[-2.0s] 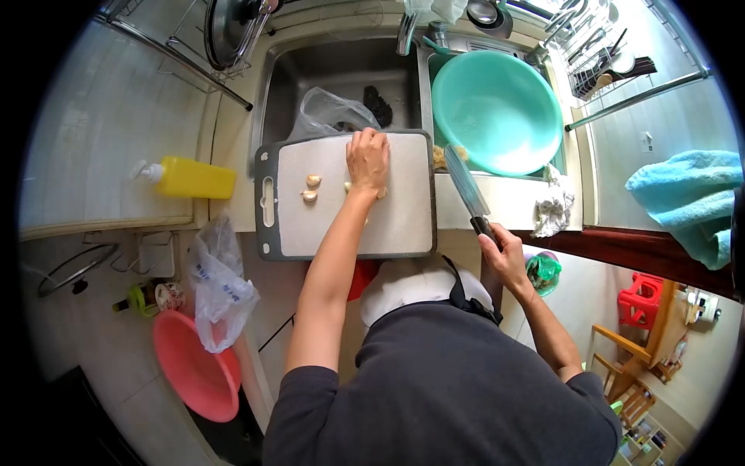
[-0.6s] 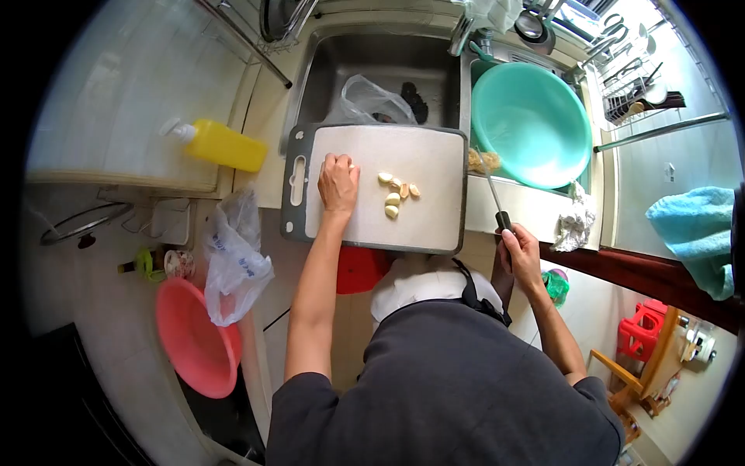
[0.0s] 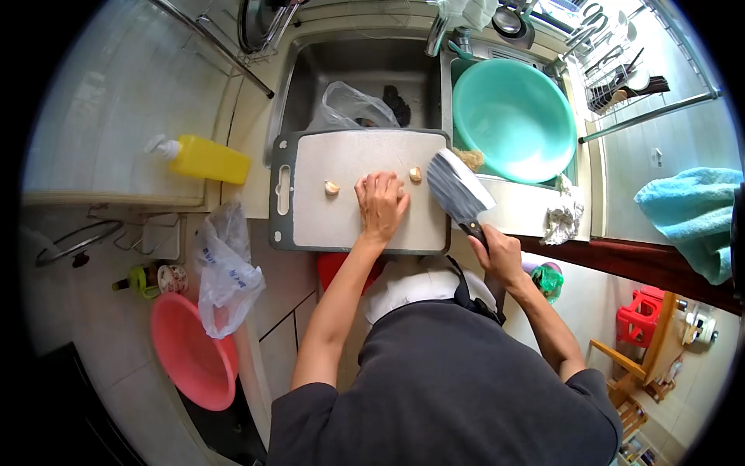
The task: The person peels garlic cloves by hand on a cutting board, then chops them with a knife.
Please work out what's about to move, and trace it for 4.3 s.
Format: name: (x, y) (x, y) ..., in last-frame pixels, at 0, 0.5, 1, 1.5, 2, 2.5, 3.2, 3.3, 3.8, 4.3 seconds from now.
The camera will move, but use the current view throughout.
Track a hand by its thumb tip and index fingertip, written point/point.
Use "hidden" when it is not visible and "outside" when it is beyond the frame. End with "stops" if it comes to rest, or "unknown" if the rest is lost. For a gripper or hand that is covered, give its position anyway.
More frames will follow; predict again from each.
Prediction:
cleaver with black handle: (461, 196) (449, 181) (454, 185) (460, 174) (491, 164) (464, 184) (475, 174) stops
garlic clove: (332, 188) (332, 189) (394, 171) (392, 182) hidden hidden hidden hidden hidden hidden
left hand: (405, 191)/(401, 182) (341, 191)/(328, 179) (400, 179)/(390, 166) (394, 192)/(391, 184) (404, 177)/(402, 163) (419, 175)/(412, 164) (421, 175)/(419, 172) (420, 175)/(420, 174) (416, 172)/(416, 169) (405, 170)/(409, 168)
right hand: (473, 239)/(481, 230) (466, 224)/(466, 233) (468, 228)/(465, 237) (467, 230)/(479, 224) (496, 213)/(500, 204) (482, 222)/(490, 209) (429, 177)/(425, 170) (429, 177)/(424, 172) (426, 170)/(419, 165) (420, 170)/(414, 168)

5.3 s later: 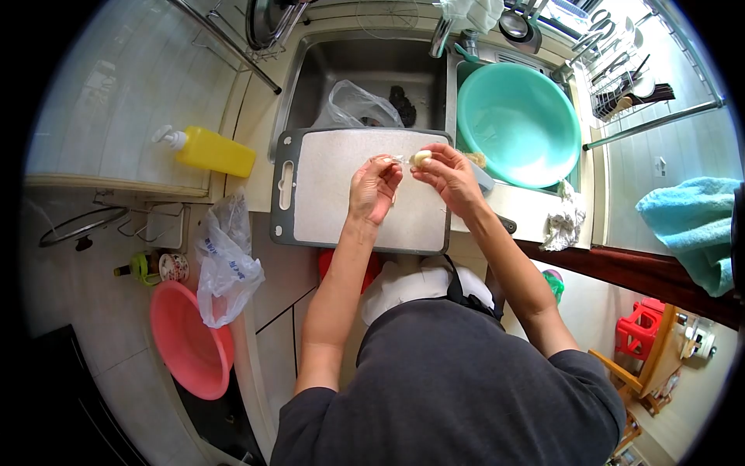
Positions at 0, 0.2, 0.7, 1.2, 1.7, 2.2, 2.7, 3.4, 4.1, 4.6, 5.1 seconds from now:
garlic clove: (421, 157) (424, 157) (422, 156) (425, 150) (416, 144) (409, 141) (419, 170) hidden hidden hidden hidden
garlic clove: hidden hidden hidden (390, 182) (390, 182) (390, 182) (390, 182) (397, 159) (391, 165) stops
papery garlic skin: (397, 160) (403, 164) (404, 155) (385, 146) (406, 144) (397, 146) hidden hidden hidden hidden hidden
left hand: (387, 160)/(390, 158) (387, 158)/(392, 156) (405, 156)/(408, 151) (384, 149)/(387, 145) (409, 149)/(412, 146) (405, 147)/(408, 140) (359, 103)/(362, 99) (373, 133)/(375, 128) (385, 173)/(384, 160) (395, 169)/(386, 147) (382, 168)/(387, 162)
right hand: (423, 162)/(417, 153) (428, 159)/(426, 153) (432, 156)/(421, 151) (433, 150)/(426, 150) (421, 149)/(413, 148) (416, 143)/(407, 144) (420, 173)/(424, 171) (398, 158)/(395, 161) (399, 161)/(392, 161) (401, 163)/(398, 157) (403, 168)/(395, 161)

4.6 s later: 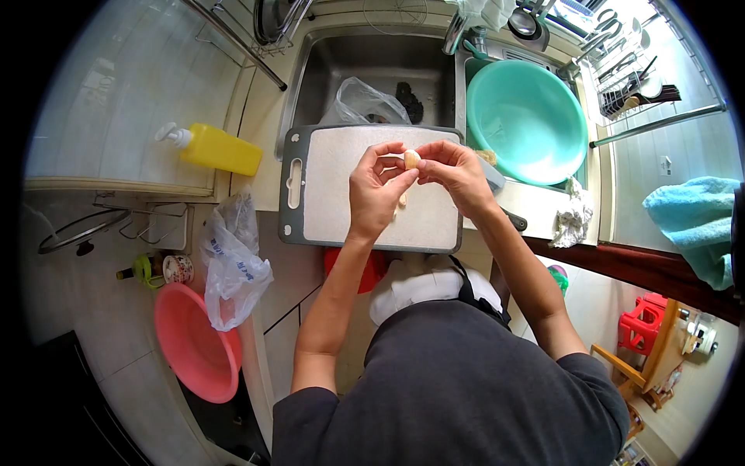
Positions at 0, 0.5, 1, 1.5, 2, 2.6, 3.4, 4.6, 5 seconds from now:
left hand: (414, 167)/(404, 144) (400, 166)/(405, 159) (402, 161)/(405, 156) (400, 163)/(405, 161) (400, 163)/(407, 159) (406, 158)/(411, 161) (406, 163)/(411, 163) (418, 163)/(415, 144) (410, 162)/(410, 154)

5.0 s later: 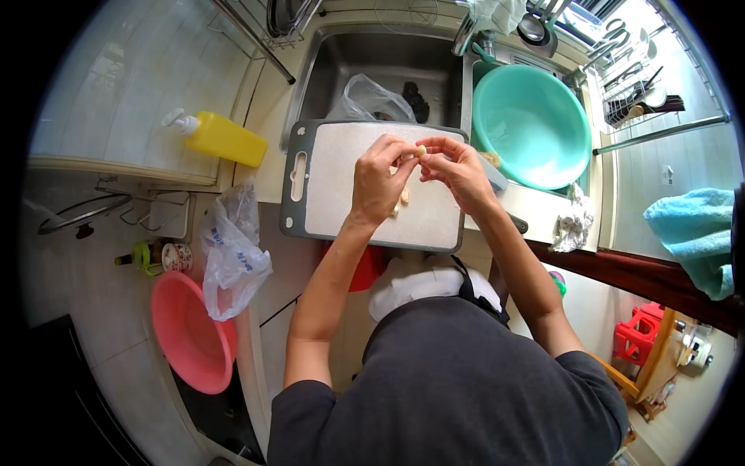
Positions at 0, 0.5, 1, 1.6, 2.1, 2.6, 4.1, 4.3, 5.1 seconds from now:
garlic clove: (420, 151) (438, 143) (434, 183) stops
garlic clove: hidden (397, 184) (397, 184) (402, 168) (409, 148) (402, 158) (408, 165) (407, 164) (411, 159)
left hand: (414, 159)/(415, 151) (391, 157)/(394, 152) (378, 92)/(379, 90) (371, 101)/(376, 100) (412, 159)/(410, 145) (405, 165)/(399, 156) (399, 170)/(403, 160) (398, 168)/(402, 160) (402, 166)/(403, 152)
right hand: (424, 157)/(418, 148) (450, 142)/(438, 136) (434, 185)/(433, 177) (396, 185)/(393, 182) (422, 143)/(411, 150) (416, 161)/(411, 159) (420, 164)/(415, 165) (417, 165)/(413, 168) (420, 154)/(419, 159)

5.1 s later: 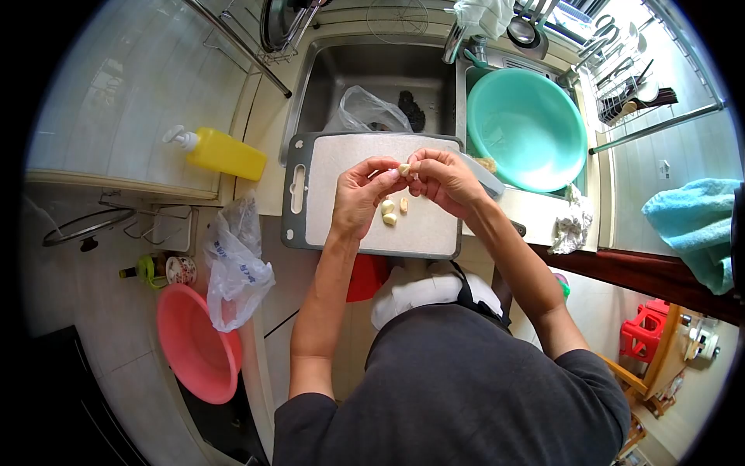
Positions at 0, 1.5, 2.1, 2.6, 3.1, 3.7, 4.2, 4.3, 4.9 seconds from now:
garlic clove: (404, 169) (389, 167) (384, 164) (387, 168) (380, 169) (383, 176) (316, 168) (313, 168) (328, 183)
left hand: (396, 175)/(397, 162) (385, 170)/(384, 162) (370, 166)/(375, 156) (388, 175)/(387, 161) (374, 172)/(377, 163) (376, 179)/(378, 172) (300, 169)/(312, 168) (296, 170)/(307, 167) (323, 183)/(317, 178)
right hand: (413, 164)/(412, 168) (402, 162)/(399, 165) (407, 161)/(397, 160) (395, 168)/(394, 158) (403, 161)/(406, 161) (383, 157)/(383, 160) (368, 122)/(370, 123) (369, 115)/(365, 114) (368, 116)/(365, 116)

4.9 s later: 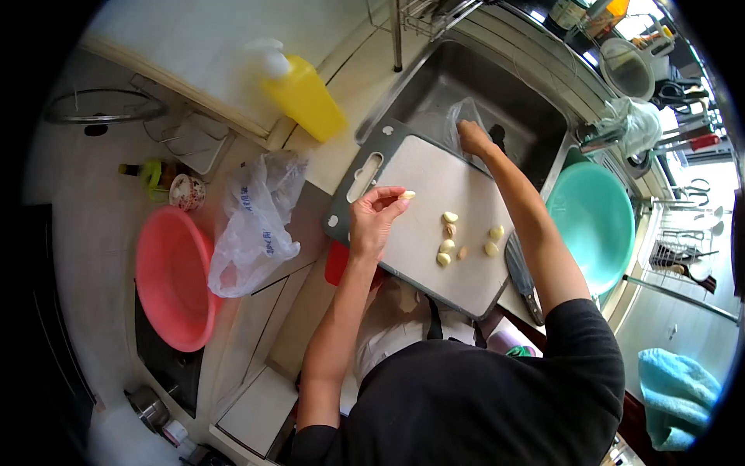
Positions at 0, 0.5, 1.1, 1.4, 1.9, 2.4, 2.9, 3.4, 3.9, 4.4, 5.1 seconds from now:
garlic clove: (407, 196) (424, 200) (428, 205) (428, 205) (428, 205) (428, 205) (428, 205) (428, 205) (428, 205) (428, 205) hidden
garlic clove: (451, 230) (418, 232) (373, 236) (373, 231) (455, 255) (488, 257) (487, 253) (485, 254) (481, 253) (482, 251) (480, 239)
left hand: (409, 200)/(405, 191) (449, 232)/(453, 229) (358, 204)/(359, 196) (375, 238)/(370, 230) (456, 273)/(457, 254) (488, 273)/(491, 265) (490, 264)/(492, 260) (482, 256)/(494, 257) (481, 266)/(484, 254) (474, 257)/(486, 248) (480, 249)/(483, 240)
right hand: (463, 136)/(458, 133) (486, 138)/(481, 130) (478, 260)/(475, 256) (466, 263)/(464, 258) (467, 268)/(459, 251) (496, 277)/(491, 261) (501, 276)/(502, 269) (511, 267)/(508, 270) (506, 271)/(501, 263) (498, 266)/(492, 266) (506, 253)/(506, 255)

